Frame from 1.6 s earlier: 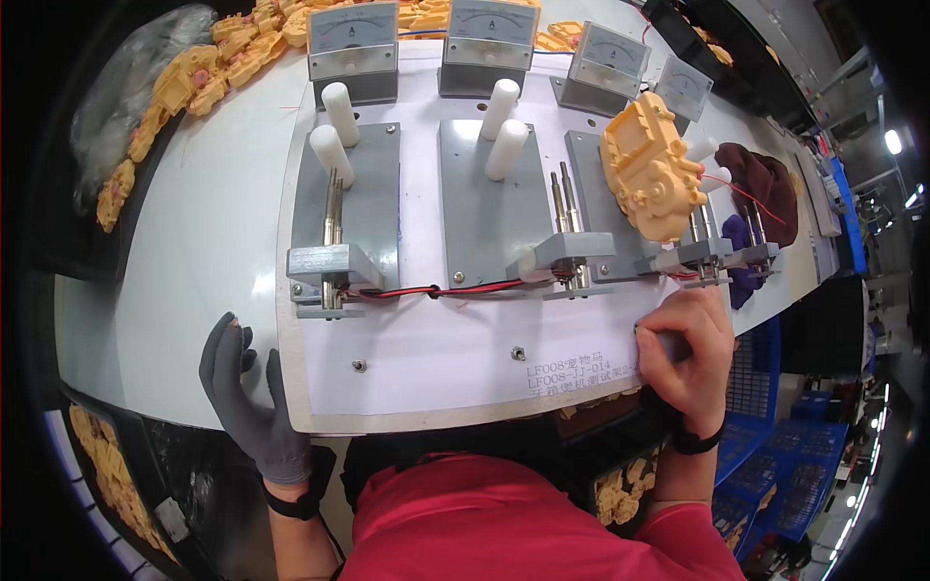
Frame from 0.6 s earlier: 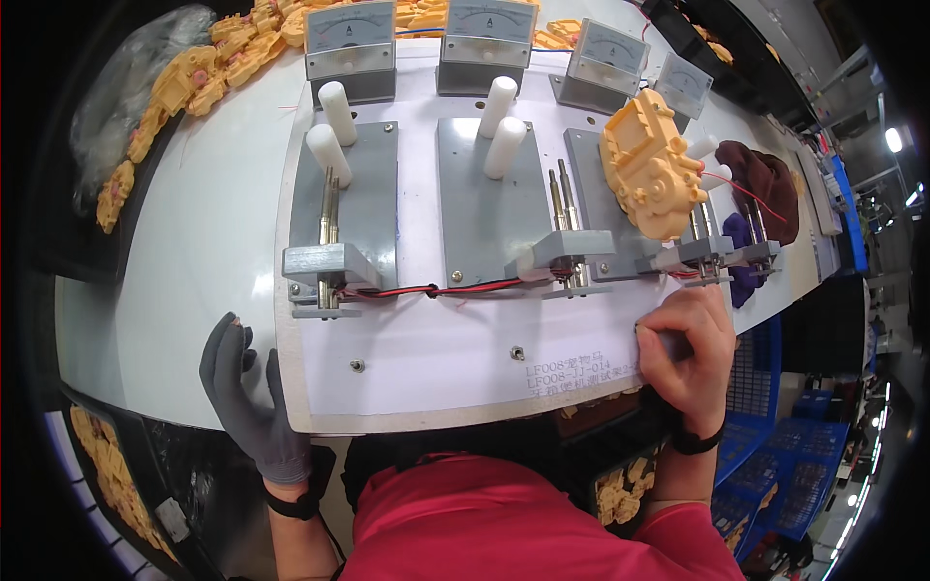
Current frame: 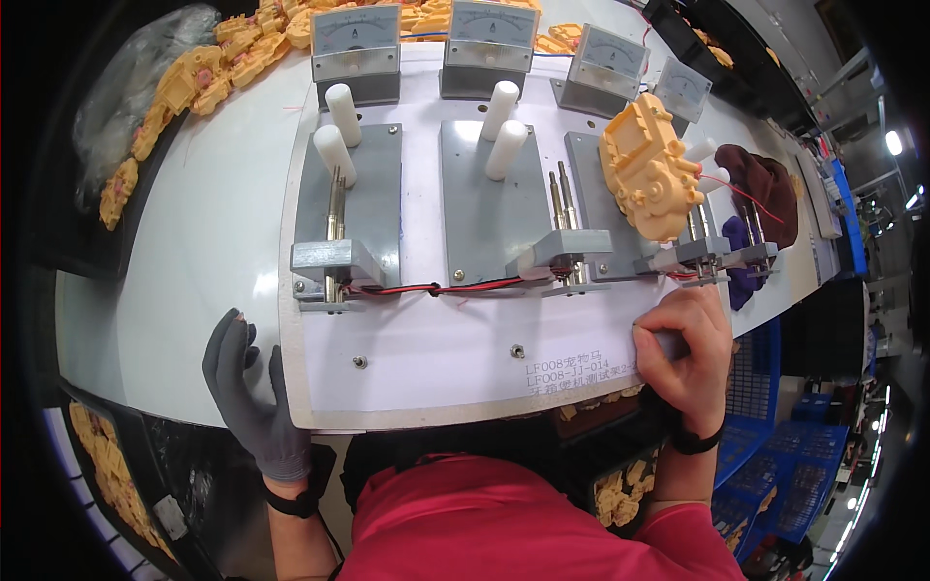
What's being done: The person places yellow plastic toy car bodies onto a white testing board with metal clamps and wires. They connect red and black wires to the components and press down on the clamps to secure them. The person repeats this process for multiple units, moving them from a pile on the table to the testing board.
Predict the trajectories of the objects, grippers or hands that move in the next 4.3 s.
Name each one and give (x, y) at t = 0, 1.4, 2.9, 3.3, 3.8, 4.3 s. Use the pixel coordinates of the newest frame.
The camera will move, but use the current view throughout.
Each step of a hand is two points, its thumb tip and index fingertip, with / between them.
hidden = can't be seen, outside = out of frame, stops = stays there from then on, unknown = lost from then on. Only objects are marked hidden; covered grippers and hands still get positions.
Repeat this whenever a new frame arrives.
yellow plastic toy body: (648, 168) (648, 168) (648, 168) (631, 195) (761, 163) (598, 499)
left hand: (276, 359)/(235, 317) (276, 355)/(242, 318) (628, 120)/(688, 63) (602, 205)/(642, 168) (723, 178)/(786, 163) (578, 545)/(646, 495)
right hand: (640, 332)/(650, 327) (636, 322)/(645, 314) (666, 277)/(693, 220) (646, 294)/(687, 243) (636, 311)/(685, 263) (583, 507)/(621, 459)

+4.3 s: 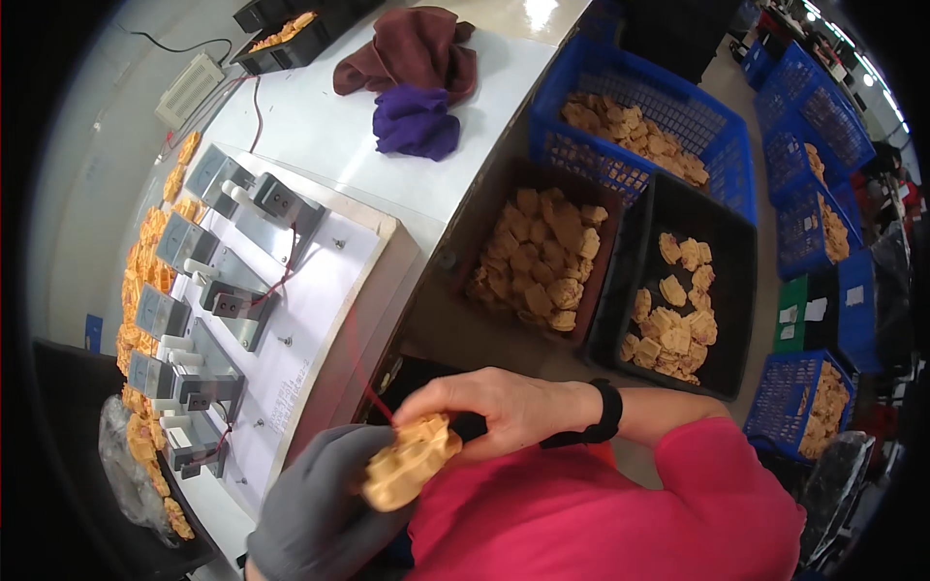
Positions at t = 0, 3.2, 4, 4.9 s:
yellow plastic toy body: hidden (176, 520) (176, 520) (213, 509)
yellow plastic toy body: hidden (146, 507) (165, 460) (216, 480)
left hand: (396, 514)/(383, 446) (245, 547)/(212, 534) (152, 429)/(145, 431) (253, 494)/(213, 473)

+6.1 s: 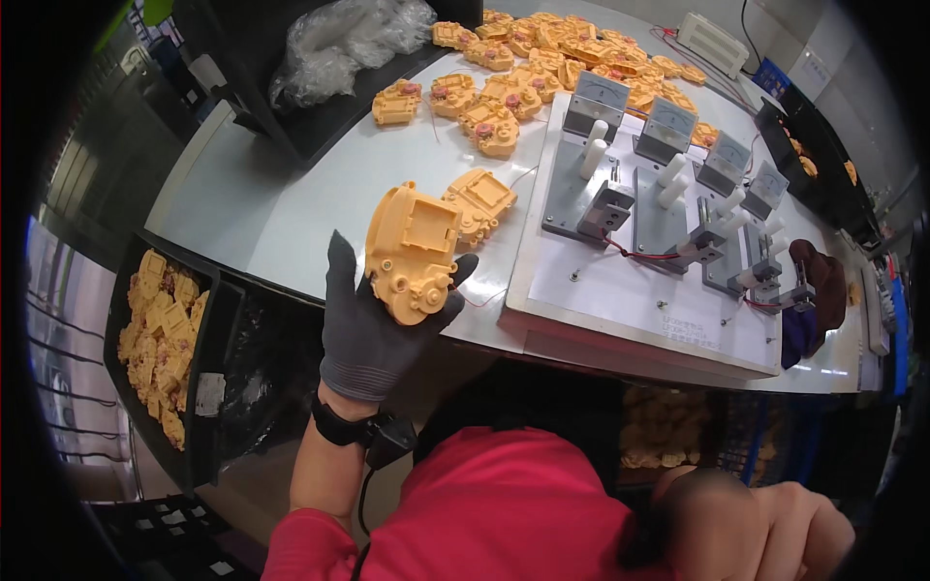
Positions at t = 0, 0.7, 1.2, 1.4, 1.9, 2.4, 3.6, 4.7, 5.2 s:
yellow plastic toy body: (413, 251) (396, 248) (380, 214) (395, 191) (526, 109) (611, 159) (590, 160) stops
yellow plastic toy body: (478, 205) (478, 205) (478, 205) (478, 205) (478, 205) (478, 205) (471, 151) (689, 92) (677, 163)
gray metal sliding probe clamp: (610, 209) (610, 209) (610, 209) (610, 209) (608, 231) (608, 230) (603, 212) stops
left hand: (369, 242)/(429, 225) (345, 227)/(416, 209) (327, 193)/(383, 179) (345, 161)/(401, 152) (527, 86)/(504, 68) (623, 149)/(620, 121) (469, 238)/(478, 166) (637, 42)/(668, 107) (707, 160)/(661, 107)

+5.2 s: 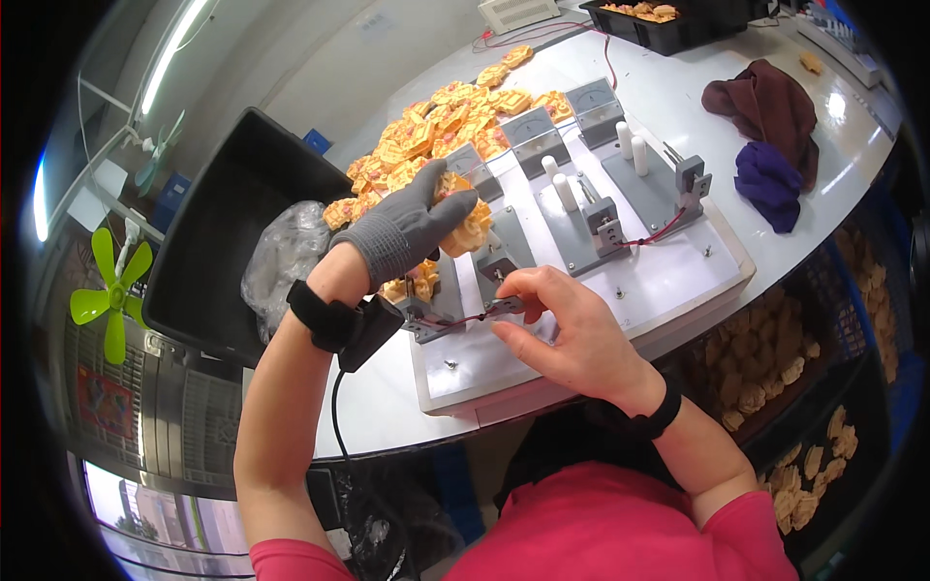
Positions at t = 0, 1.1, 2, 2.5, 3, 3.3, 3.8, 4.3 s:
yellow plastic toy body: (462, 215) (481, 230) stops
yellow plastic toy body: hidden (397, 273) (299, 234) (403, 122) (497, 127) (540, 161) (556, 180) hidden
gray metal sliding probe clamp: (503, 295) (499, 281) stops
left hand: (471, 192)/(439, 172) (409, 299)/(393, 261) (256, 260)/(301, 231) (341, 138)/(392, 133) (470, 150)/(493, 112) (515, 178)/(537, 149) (527, 177)/(561, 160) (546, 218)/(585, 174)
right hand: (504, 331)/(508, 294) (522, 309)/(524, 273) (647, 239)/(653, 206) (611, 257)/(616, 214) (604, 268)/(616, 241) (599, 270)/(611, 240) (597, 274)/(608, 239) (597, 264)/(607, 236)

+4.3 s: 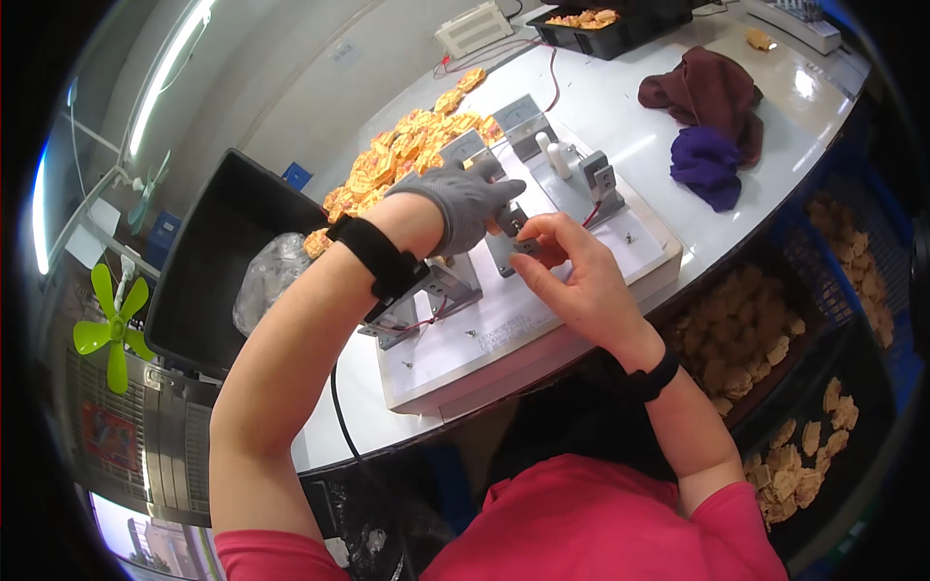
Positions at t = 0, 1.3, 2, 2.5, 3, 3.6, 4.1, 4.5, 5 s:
left hand: (479, 232)/(515, 188) (261, 237)/(273, 198) outside outside (316, 568)/(333, 567) (324, 498)/(346, 491) (365, 379)/(360, 363) (451, 409)/(430, 400) (312, 422)/(307, 409)
right hand: (517, 265)/(526, 240) (546, 243)/(558, 216) (560, 236)/(573, 215) (555, 242)/(565, 216) (558, 245)/(568, 219) (594, 208)/(600, 184) (596, 194)/(606, 175) stops

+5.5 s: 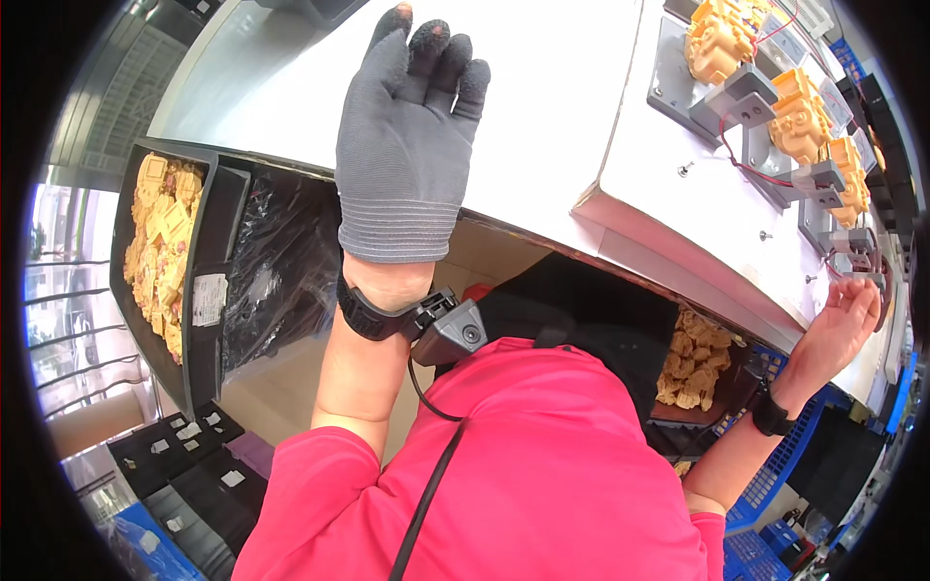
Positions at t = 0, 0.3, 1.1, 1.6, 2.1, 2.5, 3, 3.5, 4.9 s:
left hand: (402, 50)/(414, 20) (383, 6)/outside outside outside (534, 72)/(546, 41) (521, 132)/(514, 112) (526, 120)/(510, 102) (528, 131)/(526, 110) (553, 158)/(568, 123)
right hand: (866, 295)/(864, 281) (723, 339)/(736, 290) (472, 332)/(488, 361) (462, 358)/(487, 328) (859, 336)/(849, 330) (802, 294)/(806, 280) (784, 286)/(798, 284) (800, 294)/(814, 286) (747, 259)/(758, 246)

